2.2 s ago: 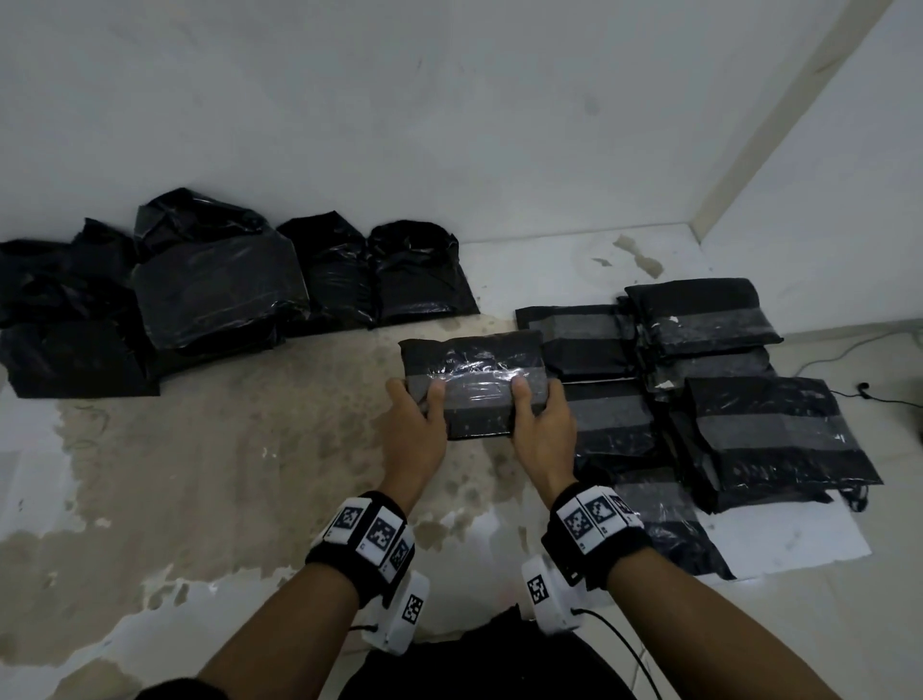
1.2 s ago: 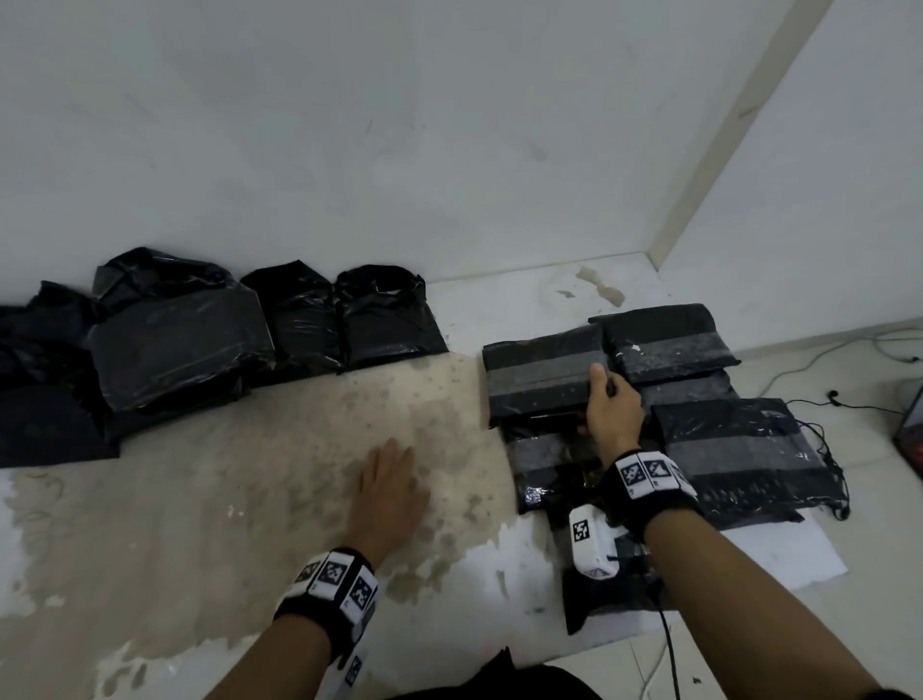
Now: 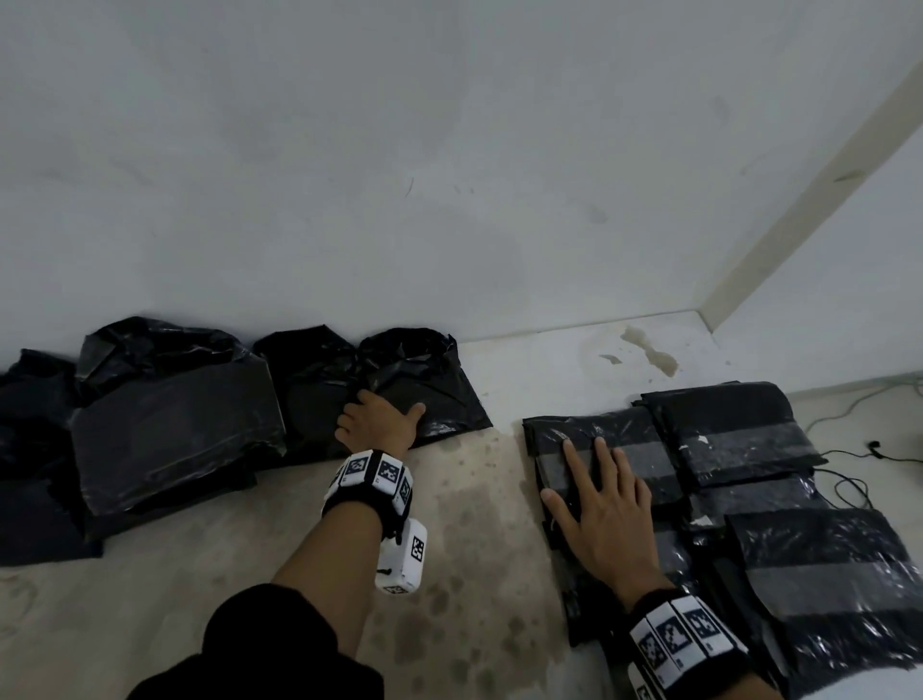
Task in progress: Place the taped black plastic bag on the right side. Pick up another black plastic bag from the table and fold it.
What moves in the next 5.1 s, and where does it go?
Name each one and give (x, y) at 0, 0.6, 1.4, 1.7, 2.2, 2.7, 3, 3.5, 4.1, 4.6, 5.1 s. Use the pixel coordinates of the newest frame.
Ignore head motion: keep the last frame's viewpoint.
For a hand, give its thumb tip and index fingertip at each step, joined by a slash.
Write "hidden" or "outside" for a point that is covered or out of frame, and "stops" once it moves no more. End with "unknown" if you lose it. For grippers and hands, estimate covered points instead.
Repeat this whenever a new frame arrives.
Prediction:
small glossy black plastic bag: (421, 384) (436, 427) (415, 646) (419, 639) (421, 634) (414, 621) (421, 618) (422, 625) (424, 622) (426, 605) (423, 599)
left hand: (422, 406)/(365, 404) (428, 451)/(390, 442) (412, 690)/(367, 603) outside/(378, 597) (399, 574)/(396, 540) (345, 522)/(335, 548) (376, 592)/(371, 574) (364, 559)/(359, 570) (344, 543)/(346, 545) (356, 536)/(355, 552) (330, 546)/(348, 555)
right hand: (548, 484)/(568, 449) (551, 492)/(569, 446) (423, 594)/(408, 541) (462, 535)/(460, 530) (474, 523)/(473, 530) (444, 542)/(470, 514) (460, 567)/(459, 552) (467, 548)/(493, 574) (484, 539)/(491, 569) (490, 523)/(495, 550) (498, 539)/(491, 561)

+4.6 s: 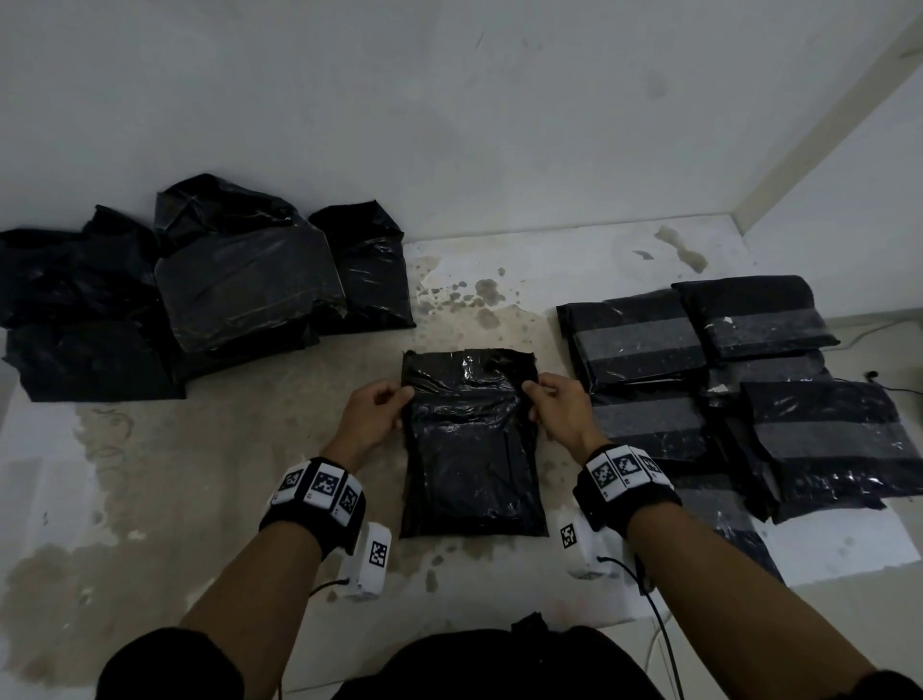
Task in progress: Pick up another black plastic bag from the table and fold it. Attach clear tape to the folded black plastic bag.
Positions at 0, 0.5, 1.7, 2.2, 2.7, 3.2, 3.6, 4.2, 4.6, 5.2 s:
clear tape strip: hidden hidden (306, 482) (306, 482) (306, 482) (306, 482) (306, 482) (306, 482) (300, 476) (329, 470)
left hand: (409, 390)/(409, 401) (387, 396)/(403, 403) (452, 472)/(442, 433) (441, 471)/(409, 434) (418, 481)/(400, 439) (326, 490)/(303, 449) (306, 480)/(305, 460) (302, 470)/(299, 453) (303, 467)/(298, 464) (309, 460)/(307, 460)
right hand: (529, 384)/(533, 403) (536, 396)/(529, 412) (460, 469)/(459, 435) (496, 459)/(514, 418) (519, 464)/(532, 425) (460, 513)/(450, 470) (462, 513)/(450, 468) (460, 513)/(449, 470) (455, 502)/(449, 471) (343, 528)/(345, 462)

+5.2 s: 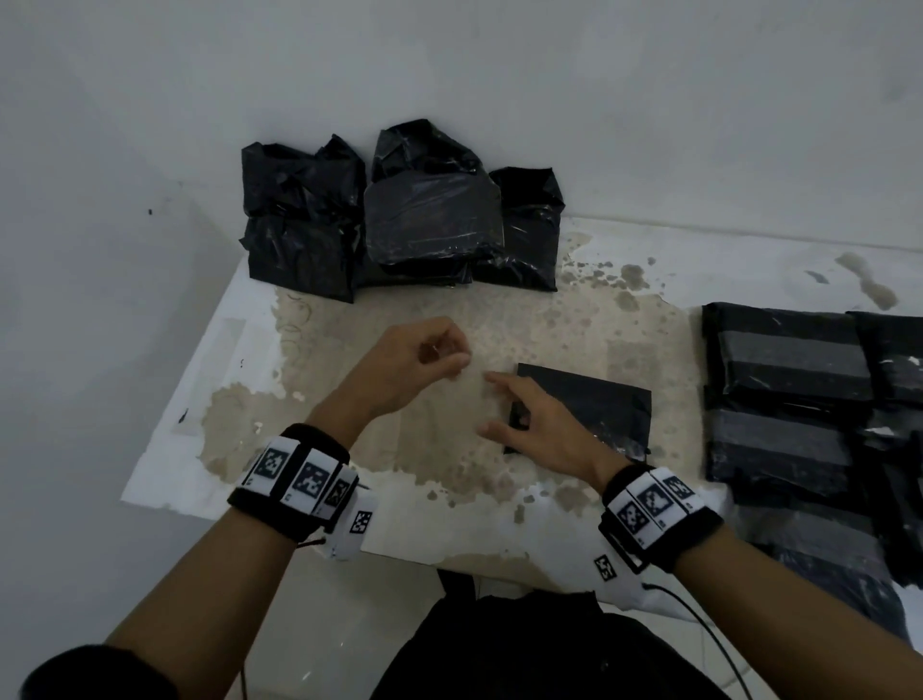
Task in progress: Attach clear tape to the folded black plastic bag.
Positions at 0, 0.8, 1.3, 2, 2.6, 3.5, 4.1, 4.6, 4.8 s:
clear tape strip: (470, 378) (580, 427) (574, 435) (571, 440) stops
left hand: (464, 359)/(464, 358) (527, 410)/(528, 412) (517, 418)/(521, 425) (513, 423)/(517, 430) (500, 420)/(495, 420) (562, 472)/(549, 424) (557, 457)/(521, 422) (540, 435)/(523, 428) (521, 435)/(513, 426)
right hand: (479, 422)/(481, 380) (652, 442)/(645, 437) (645, 449)/(641, 446) (638, 455)/(634, 453) (660, 458)/(666, 454) (589, 477)/(616, 440) (605, 458)/(636, 446) (622, 452)/(630, 450) (639, 463)/(636, 450)

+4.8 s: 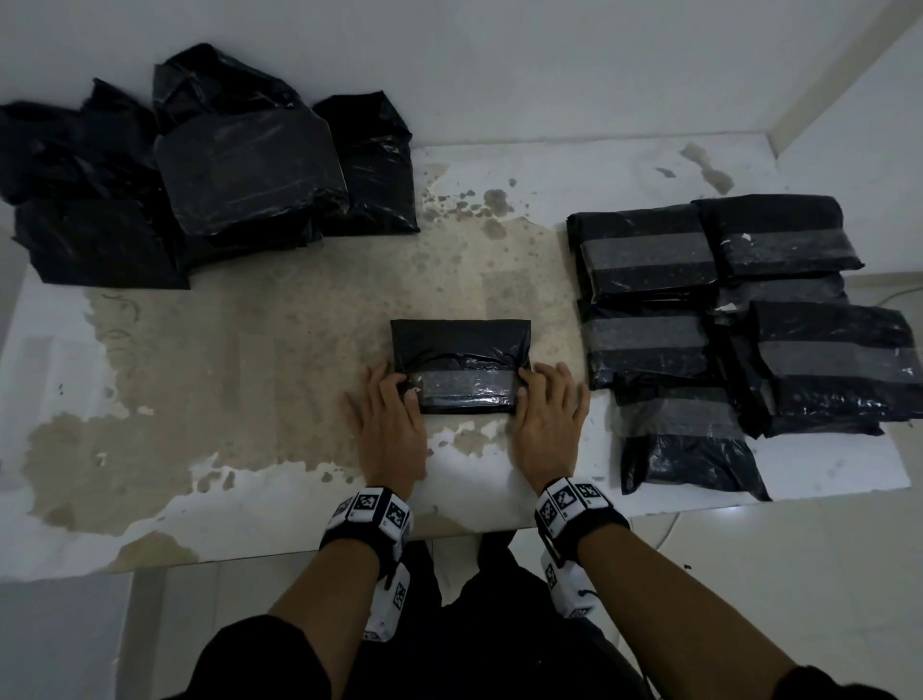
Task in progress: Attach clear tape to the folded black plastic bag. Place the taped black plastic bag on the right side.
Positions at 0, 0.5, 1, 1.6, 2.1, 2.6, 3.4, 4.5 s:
small glossy black plastic bag: (463, 367) (464, 364) (492, 337) (662, 345) (653, 333) stops
larger grey-black plastic bag: (248, 153) (248, 153) (248, 153) (248, 153) (248, 153) (248, 153) (245, 144) (428, 360)
clear tape strip: (466, 388) (468, 386) (485, 358) (663, 364) (651, 346) stops
left hand: (408, 391)/(402, 383) (415, 385)/(398, 364) (420, 345)/(435, 334) (478, 371)/(497, 378) (471, 362)/(485, 370) (322, 217)/(276, 166) (281, 188)/(261, 124) (411, 367)/(382, 329)
right hand: (527, 390)/(526, 378) (524, 380)/(529, 377) (537, 330)/(529, 331) (745, 327)/(716, 352) (624, 353)/(658, 318) (618, 346)/(648, 317) (614, 330)/(655, 308) (621, 344)/(651, 303)

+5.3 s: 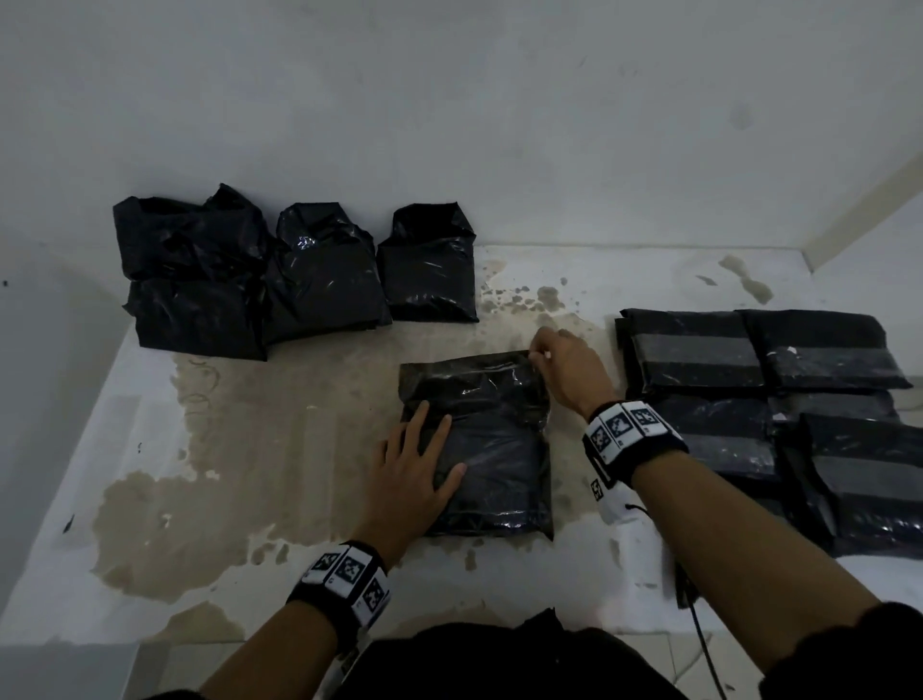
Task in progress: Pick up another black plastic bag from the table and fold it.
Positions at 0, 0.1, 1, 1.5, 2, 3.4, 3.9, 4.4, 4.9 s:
larger grey-black plastic bag: (477, 447) (480, 448) (469, 439) (464, 454) (466, 450) (462, 448) stops
left hand: (461, 464)/(443, 421) (462, 458)/(441, 409) (430, 404)/(428, 399) (416, 406)/(409, 413) (410, 375)/(417, 385) (363, 379)/(394, 419) (381, 433)/(379, 405) (442, 445)/(445, 424) (436, 441)/(414, 405)
right hand: (533, 355)/(536, 355) (532, 359)/(535, 361) (517, 360)/(541, 343) (520, 416)/(532, 415) (529, 374)/(535, 387) (532, 400)/(546, 413) (540, 420)/(528, 421) (470, 434)/(467, 411) (475, 450)/(496, 410)

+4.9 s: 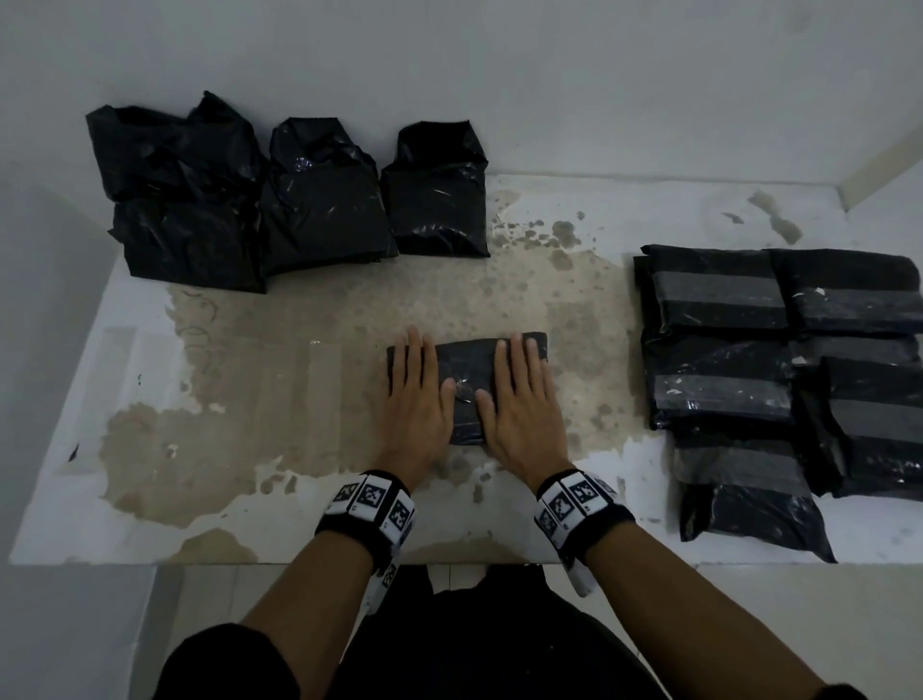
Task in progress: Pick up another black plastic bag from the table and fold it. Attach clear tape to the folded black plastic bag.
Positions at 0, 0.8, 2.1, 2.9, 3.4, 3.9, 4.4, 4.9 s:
clear tape strip: (325, 394) (325, 394) (299, 395) (328, 399) (429, 364) (459, 377) (465, 387) (471, 393)
left hand: (445, 378)/(422, 342) (410, 368)/(395, 339) (317, 357)/(310, 363) (337, 364)/(326, 370) (393, 293)/(395, 308) (382, 329)/(381, 339) (393, 374)/(397, 375) (389, 378)/(394, 390)
right hand: (486, 387)/(507, 348) (487, 396)/(508, 349) (463, 415)/(474, 366) (411, 426)/(404, 384) (438, 376)/(431, 333) (508, 391)/(511, 403) (535, 389)/(528, 377) (545, 393)/(544, 402)

